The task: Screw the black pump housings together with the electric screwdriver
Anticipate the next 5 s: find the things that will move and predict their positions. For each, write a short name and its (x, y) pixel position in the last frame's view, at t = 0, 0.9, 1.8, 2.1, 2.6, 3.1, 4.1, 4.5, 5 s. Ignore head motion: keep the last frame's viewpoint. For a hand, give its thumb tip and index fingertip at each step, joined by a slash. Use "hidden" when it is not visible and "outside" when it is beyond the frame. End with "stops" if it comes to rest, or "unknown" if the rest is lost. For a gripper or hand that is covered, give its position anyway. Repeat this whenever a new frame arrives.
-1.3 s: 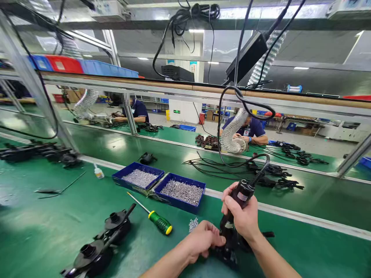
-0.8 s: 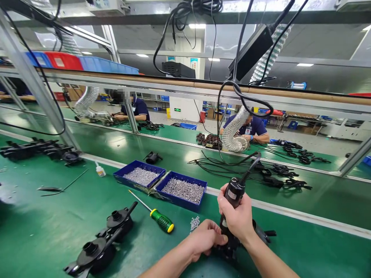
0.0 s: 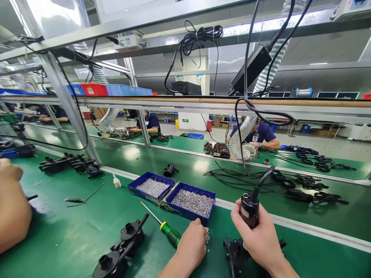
black electric screwdriver: (250, 216) (253, 224) (246, 224) (245, 220) (243, 221) (245, 225) (255, 221) stops
black pump housing: (239, 259) (239, 259) (239, 259) (242, 263) (246, 270) (249, 271) (246, 267) (252, 270) (251, 268)
left hand: (201, 236)/(204, 243) (232, 261)/(225, 263) (246, 265)/(230, 256) unknown
right hand: (233, 209)/(236, 210) (239, 210)/(241, 209) (234, 216)/(237, 211) (234, 203)/(238, 202) (229, 205)/(235, 202) (232, 212)/(235, 206) (242, 214)/(244, 210) stops

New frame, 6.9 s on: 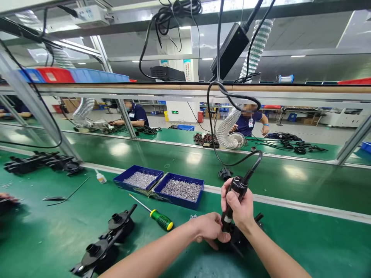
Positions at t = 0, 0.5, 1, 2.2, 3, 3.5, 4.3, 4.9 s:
black electric screwdriver: (233, 202) (230, 201) (233, 198) (244, 200) (234, 202) (233, 202) (228, 197) (231, 197)
left hand: (232, 246)/(221, 228) (233, 241)/(221, 227) (225, 234)/(221, 225) (211, 231)/(211, 234) (225, 234)/(220, 241) (232, 236)/(221, 239) (234, 233)/(222, 223) (232, 234)/(224, 224)
right hand: (228, 193)/(226, 188) (230, 194)/(222, 185) (219, 190)/(223, 189) (229, 188)/(234, 187) (221, 193)/(225, 191) (221, 193)/(225, 192) (215, 186)/(219, 184) (219, 188)/(223, 184)

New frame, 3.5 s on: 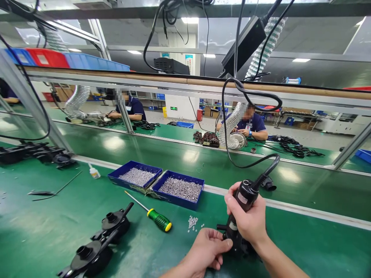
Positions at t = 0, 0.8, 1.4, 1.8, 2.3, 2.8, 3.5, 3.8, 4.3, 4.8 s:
black electric screwdriver: (241, 205) (234, 200) (238, 200) (242, 209) (237, 209) (238, 209) (244, 197) (245, 197) (243, 197) (243, 207)
black pump housing: (237, 243) (236, 242) (236, 240) (228, 235) (225, 234) (225, 235) (224, 230) (224, 232) (224, 232) (224, 229)
left hand: (235, 240)/(222, 242) (235, 236)/(223, 225) (234, 237)/(225, 226) (236, 244)/(229, 208) (237, 241)/(235, 216) (239, 244)/(235, 219) (229, 239)/(222, 207) (229, 238)/(222, 207) (230, 241)/(224, 209) (228, 238)/(224, 205)
right hand: (228, 195)/(231, 194) (221, 188)/(224, 186) (226, 190)/(228, 186) (231, 198)/(233, 194) (224, 209)/(226, 206) (225, 204)/(229, 201) (232, 191)/(235, 190) (234, 192)/(237, 190) (231, 188)/(235, 187) (228, 202)/(230, 198)

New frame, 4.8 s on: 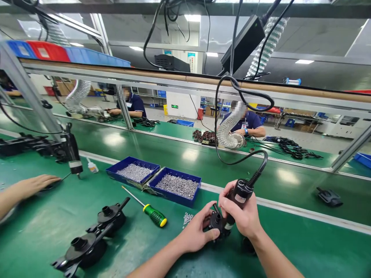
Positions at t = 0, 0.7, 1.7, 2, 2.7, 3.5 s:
black electric screwdriver: (236, 204) (238, 201) (230, 199) (227, 197) (232, 197) (226, 193)
black pump housing: (218, 225) (220, 229) (223, 238) (224, 239) (225, 238) hidden
left hand: (221, 234)/(219, 203) (223, 244)/(218, 209) (231, 256)/(223, 219) (232, 259)/(223, 220) (233, 263)/(224, 221) unknown
right hand: (221, 199)/(224, 195) (226, 194)/(230, 192) (218, 191)/(224, 193) (213, 188)/(219, 190) (218, 187)/(225, 189) (222, 198)/(222, 187)

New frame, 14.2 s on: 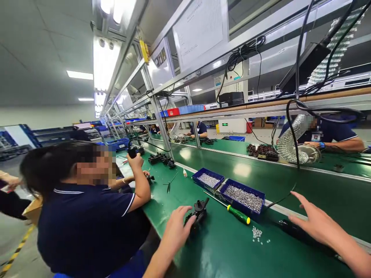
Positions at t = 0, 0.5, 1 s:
black electric screwdriver: (304, 234) (302, 228) (349, 214)
black pump housing: (188, 225) outside outside
left hand: (197, 216)/(198, 212) outside (244, 224)/(246, 224)

